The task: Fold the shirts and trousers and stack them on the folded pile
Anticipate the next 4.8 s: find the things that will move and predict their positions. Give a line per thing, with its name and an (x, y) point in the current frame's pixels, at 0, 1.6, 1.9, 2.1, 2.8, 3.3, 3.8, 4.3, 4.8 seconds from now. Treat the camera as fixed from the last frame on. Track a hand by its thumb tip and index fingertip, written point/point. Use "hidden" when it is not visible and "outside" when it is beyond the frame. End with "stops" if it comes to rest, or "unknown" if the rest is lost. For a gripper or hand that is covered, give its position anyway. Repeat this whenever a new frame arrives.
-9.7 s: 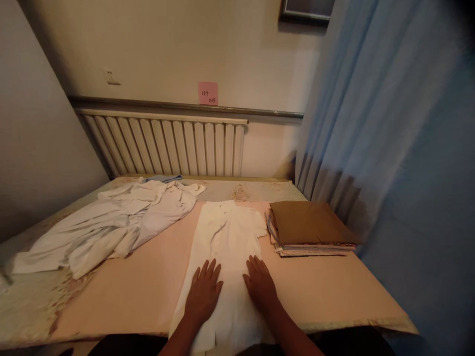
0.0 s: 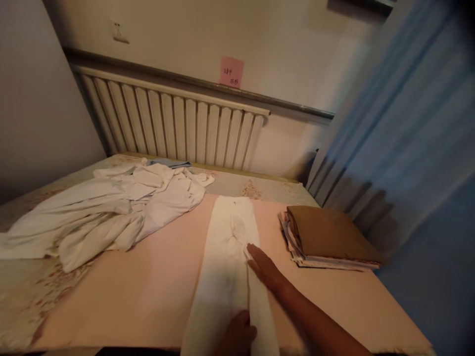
left hand: (256, 335)/(261, 328) (246, 237)/(240, 237) (239, 236)/(239, 235) (240, 235)/(240, 235) (264, 258)/(262, 246) (233, 313)/(237, 287) outside/(235, 323) outside/(231, 327) outside/(231, 333)
right hand: (250, 260)/(248, 246) (254, 316)/(250, 284) (253, 315)/(251, 284) (254, 314)/(250, 284) (253, 314)/(250, 284) (255, 315)/(251, 289) outside/(247, 316) outside/(249, 342) outside/(245, 344)

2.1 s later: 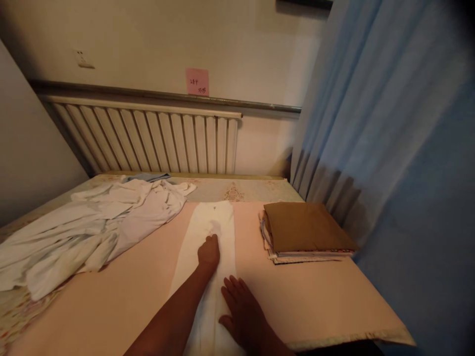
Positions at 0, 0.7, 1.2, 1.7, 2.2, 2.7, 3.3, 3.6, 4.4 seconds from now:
white shirt: (208, 267) (208, 271) (205, 281) stops
left hand: (213, 242)/(215, 241) (238, 262)/(238, 250) (202, 323)/(207, 295) outside/(200, 333) outside/(196, 337) outside/(196, 344) outside/(194, 348) outside/(192, 348) outside/(193, 348)
right hand: (223, 321)/(220, 290) (221, 321)/(221, 290) (224, 322)/(220, 296) outside/(213, 324) outside/(214, 350) outside/(211, 353) outside stops

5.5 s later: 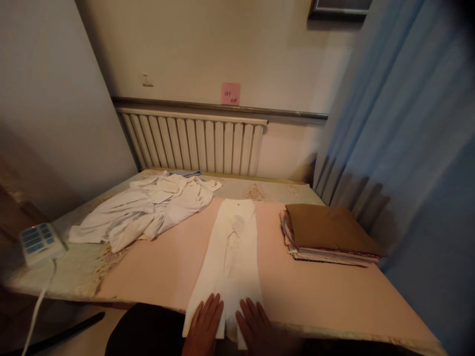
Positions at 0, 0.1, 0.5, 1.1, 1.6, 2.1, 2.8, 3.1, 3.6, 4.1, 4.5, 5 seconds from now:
left hand: (204, 331)/(224, 303) (204, 330)/(224, 303) (205, 329)/(225, 304) (205, 326)/(224, 302) (205, 329)/(225, 303) (206, 327)/(225, 303) (206, 327)/(225, 303) (206, 328)/(225, 302) (210, 333)/(226, 310) (179, 309)/(204, 287) (182, 300)/(202, 282) (183, 308)/(206, 291)
right hand: (241, 339)/(237, 314) (241, 338)/(237, 314) (241, 337)/(237, 314) (241, 337)/(237, 313) (244, 337)/(237, 313) (245, 337)/(237, 313) (243, 338)/(237, 314) (245, 338)/(237, 313) outside/(241, 325) (277, 321)/(262, 300) (269, 315)/(256, 295) (265, 315)/(257, 301)

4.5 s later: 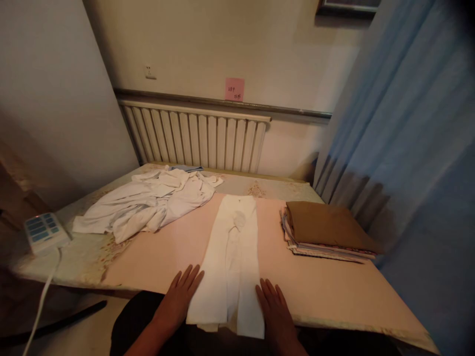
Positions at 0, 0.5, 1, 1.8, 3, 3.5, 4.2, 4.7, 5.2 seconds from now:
left hand: (184, 289)/(204, 273) (185, 296)/(207, 281) (190, 308)/(209, 293) (211, 267)/(209, 263) (209, 267)/(208, 272) (207, 267)/(207, 272) (225, 264)/(219, 249) (224, 263)/(225, 250) (220, 266)/(223, 254)
right hand: (268, 305)/(256, 286) (264, 305)/(256, 292) (284, 312)/(274, 298) (279, 278)/(271, 271) (267, 268)/(261, 257) (253, 278)/(250, 264) (254, 277)/(250, 264) stops

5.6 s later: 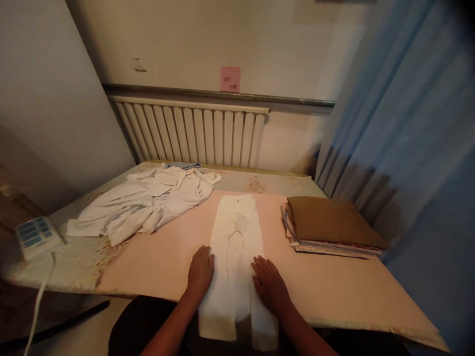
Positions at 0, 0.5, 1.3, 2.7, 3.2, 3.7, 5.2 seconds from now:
white shirt: (237, 257) (234, 249) (230, 247) (227, 250) (232, 254) (235, 254) (235, 250)
left hand: (210, 256)/(209, 249) (211, 247)/(214, 238) (211, 239)/(218, 233) (214, 243)/(219, 236) (222, 253)/(227, 244) (226, 262)/(229, 247) (228, 262)/(230, 248)
right hand: (258, 277)/(251, 265) (257, 270)/(252, 260) (218, 241)/(221, 242) (202, 274)/(202, 273) unknown

